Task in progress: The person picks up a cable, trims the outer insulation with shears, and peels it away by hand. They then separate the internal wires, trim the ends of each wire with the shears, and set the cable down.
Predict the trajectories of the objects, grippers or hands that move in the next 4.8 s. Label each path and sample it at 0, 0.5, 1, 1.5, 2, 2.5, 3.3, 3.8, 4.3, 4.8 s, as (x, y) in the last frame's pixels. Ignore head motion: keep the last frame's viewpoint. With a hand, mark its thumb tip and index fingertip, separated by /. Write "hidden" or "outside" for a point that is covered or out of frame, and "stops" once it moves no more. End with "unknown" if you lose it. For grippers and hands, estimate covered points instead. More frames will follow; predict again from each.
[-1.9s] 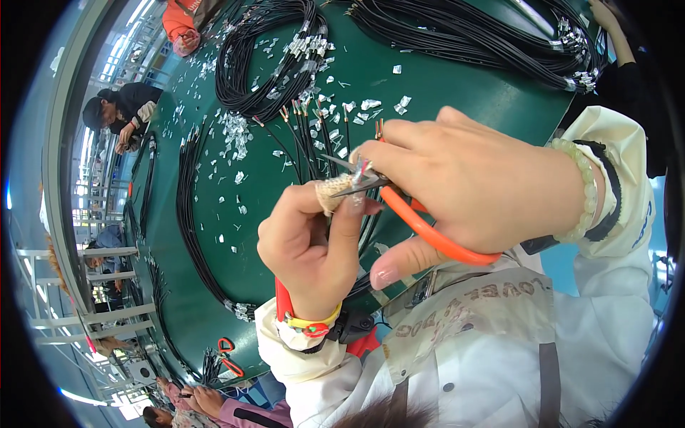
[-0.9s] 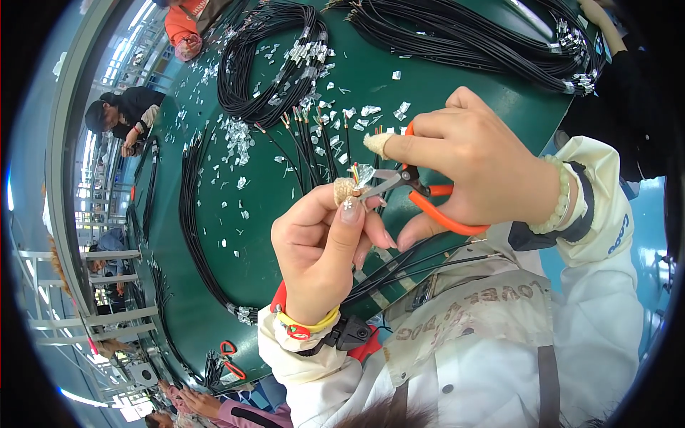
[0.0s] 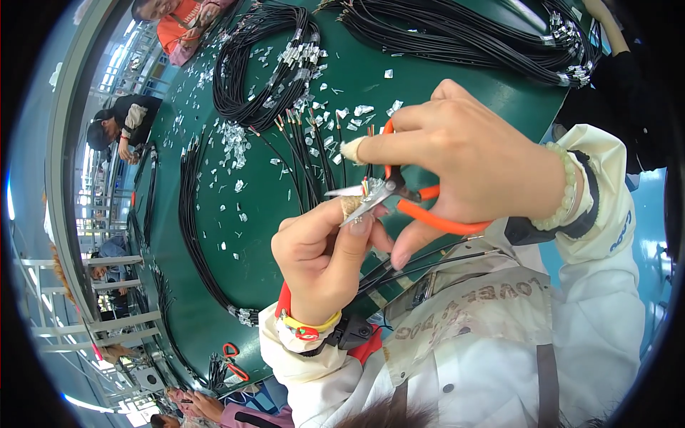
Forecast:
orange-handled shears: (402, 190) (430, 125) (441, 130) (435, 110) (415, 183) (421, 190) (433, 178) (435, 197) (425, 203) (423, 201)
black cable: (362, 199) (369, 188) (386, 187) (395, 186) (360, 192) (379, 189) (370, 219) (382, 220) (378, 224) (373, 228)
left hand: (360, 213)/(374, 199) (370, 193)/(376, 184) (373, 191)/(374, 184) (385, 195)/(390, 184) (352, 201)/(373, 203) (375, 200)/(376, 194) (366, 225)/(375, 224) (375, 228)/(386, 226) (371, 230)/(383, 230) (362, 230)/(378, 240)
right hand: (411, 247)/(384, 150) (388, 181)/(398, 128) (404, 187)/(407, 146) (416, 187)/(415, 143) (414, 255)/(400, 142) (424, 273)/(431, 172) (442, 185)/(410, 117) (486, 164)/(441, 144) (476, 193)/(433, 165) (445, 170)/(422, 159)

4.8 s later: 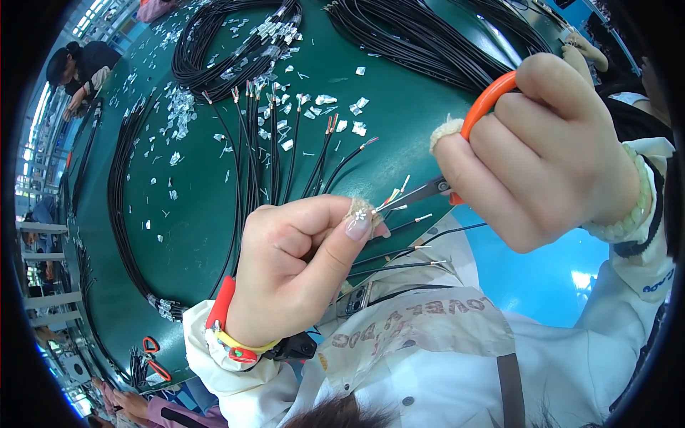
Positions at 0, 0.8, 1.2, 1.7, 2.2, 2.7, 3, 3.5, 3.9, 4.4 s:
orange-handled shears: (452, 182) (436, 162) (466, 118) (464, 151) (471, 56) (498, 61) (505, 72) (461, 81) (508, 86) (489, 95)
black cable: (370, 212) (362, 204) (405, 193) (367, 150) (344, 139) (382, 125) (392, 130) (416, 157) (426, 165) (414, 169)
left hand: (360, 213)/(370, 232) (341, 190)/(363, 243) (389, 199)/(394, 197) (366, 170)/(364, 171) (332, 150)/(335, 132) (376, 131)/(389, 133) (390, 139)/(394, 133) (397, 171)/(414, 157) (410, 175)/(416, 162) (405, 179)/(407, 169)
right hand: (481, 149)/(471, 123) (432, 123)/(449, 109) (446, 122)/(454, 85) (415, 175)/(443, 139) (381, 107)/(428, 47) (421, 86)/(458, 49) (433, 95)/(464, 59) (439, 127)/(443, 91) (471, 134)/(488, 87) (454, 138)/(472, 99)

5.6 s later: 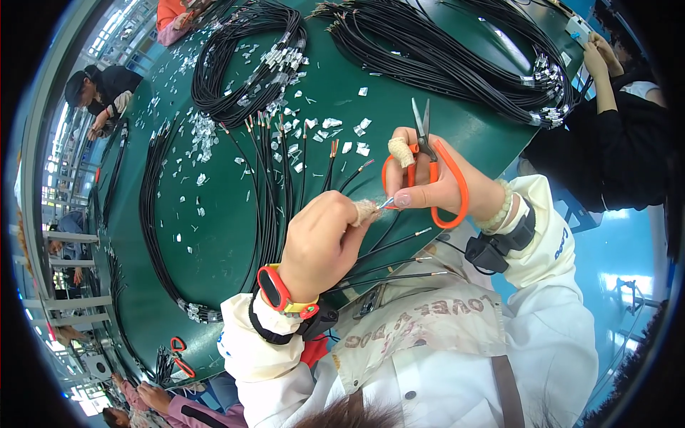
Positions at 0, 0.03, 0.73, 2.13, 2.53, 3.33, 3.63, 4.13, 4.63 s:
orange-handled shears: (426, 156) (428, 156) (432, 184) (411, 139) (377, 213) (369, 205) (375, 199) (379, 201) (355, 195)
black cable: (377, 208) (375, 208) (360, 192) (340, 220) (315, 234) (317, 237) (316, 242) (317, 237) (296, 231)
left hand: (367, 212)/(360, 211) (367, 212)/(360, 211) (356, 198)/(353, 190) (353, 220)/(349, 225) (323, 221)/(319, 241) (333, 224)/(326, 244) (335, 224)/(331, 249) (340, 213)/(341, 235) (330, 220)/(292, 222)
right hand: (396, 201)/(414, 163) (395, 202)/(413, 164) (386, 211)/(414, 181) (376, 198)/(389, 162) (386, 254)/(368, 214) (386, 245)/(377, 209) (394, 243)/(381, 212) (399, 236)/(381, 209) (381, 232)/(350, 218)

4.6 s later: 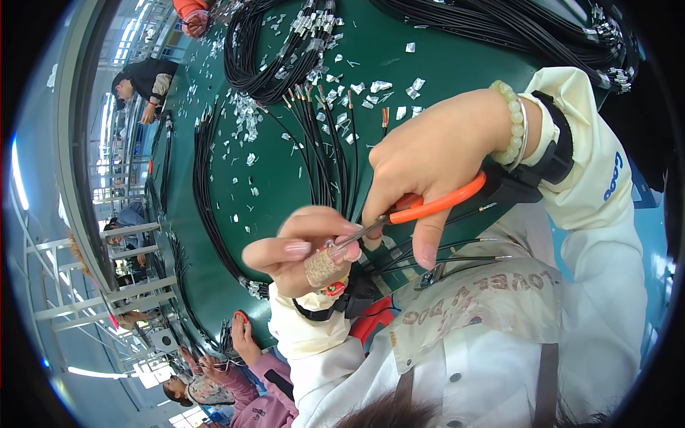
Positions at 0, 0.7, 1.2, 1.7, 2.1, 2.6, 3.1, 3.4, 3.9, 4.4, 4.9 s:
orange-handled shears: (396, 216) (400, 191) (414, 167) (403, 159) (423, 17) (433, 26) (344, 97) (339, 109) (320, 97) (327, 141) (326, 148)
black cable: (334, 248) (347, 244) (348, 231) (345, 218) (380, 167) stops
black cable: (418, 254) (418, 254) (418, 254) (418, 254) (418, 254) (418, 254) (321, 165) (313, 153) (299, 156) (304, 156) (312, 158)
left hand: (364, 252)/(315, 269) (367, 226)/(313, 224) (383, 211)/(332, 205) (368, 201)/(320, 196) (300, 144)/(301, 147) (442, 181)/(435, 173) (325, 162)/(324, 150) (306, 161)/(318, 157) (290, 160)/(297, 155) (281, 163)/(289, 160) (300, 167)/(297, 161)
right hand: (422, 273)/(393, 237) (422, 240)/(415, 192) (410, 198)/(451, 191) (400, 168)/(448, 180) (396, 8)/(385, 33) (399, 37)/(400, 36) (311, 129)/(319, 107) (313, 138)/(307, 110) (303, 143)/(295, 103) (340, 207)/(281, 116) (336, 202)/(285, 126)

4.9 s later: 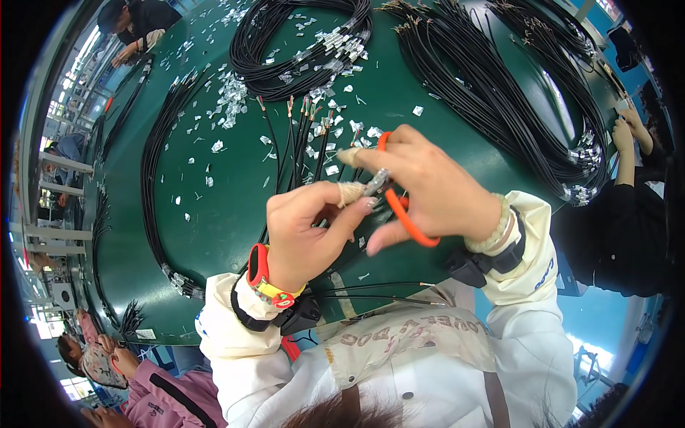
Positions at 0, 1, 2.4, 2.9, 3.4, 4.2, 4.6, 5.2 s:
orange-handled shears: (392, 193) (433, 186) (458, 143) (460, 140) (479, 149) (462, 140) (474, 141) (463, 141)
black cable: (364, 193) (377, 177) (381, 179) (414, 186) (420, 199) (437, 188) (430, 187) (447, 187)
left hand: (356, 199)/(356, 191) (372, 187)/(372, 192) (365, 187)/(369, 178) (381, 194)/(383, 185) (386, 202)/(392, 197) (402, 197)/(404, 190) stops
right hand: (376, 242)/(358, 152) (394, 186)/(420, 183) (401, 163)/(429, 139) (417, 170)/(441, 146) (429, 180)/(459, 150) (430, 172)/(451, 146) (440, 173)/(457, 143) (440, 183)/(450, 154)

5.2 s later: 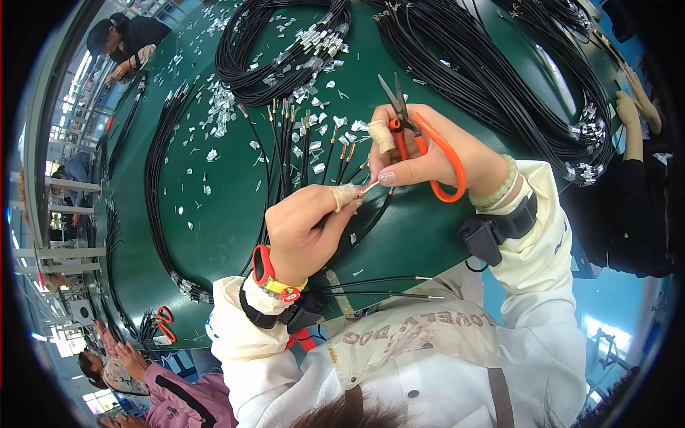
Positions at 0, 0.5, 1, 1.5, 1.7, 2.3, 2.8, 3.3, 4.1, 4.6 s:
orange-handled shears: (409, 131) (418, 128) (416, 161) (432, 152) (434, 149) (409, 128) (345, 185) (353, 142) (342, 181) (334, 176)
black cable: (360, 194) (359, 200) (377, 207) (383, 195) (377, 188) (328, 171) (296, 163) (297, 161) (302, 159) (295, 156)
left hand: (348, 197)/(350, 192) (352, 204)/(352, 202) (364, 211)/(363, 211) (390, 202)/(390, 201) (383, 193)/(386, 190) (331, 171)/(334, 175) (294, 166)/(300, 168) (291, 158)/(300, 161) (298, 154)/(302, 160) (295, 154)/(297, 159)
right hand: (383, 182)/(396, 148) (380, 173)/(400, 139) (385, 198)/(405, 165) (385, 195)/(422, 156) (386, 185)/(425, 149) (387, 127)/(384, 148) (321, 180)/(346, 222) (328, 144)/(344, 180) (322, 175)/(345, 218) (316, 170)/(342, 215)

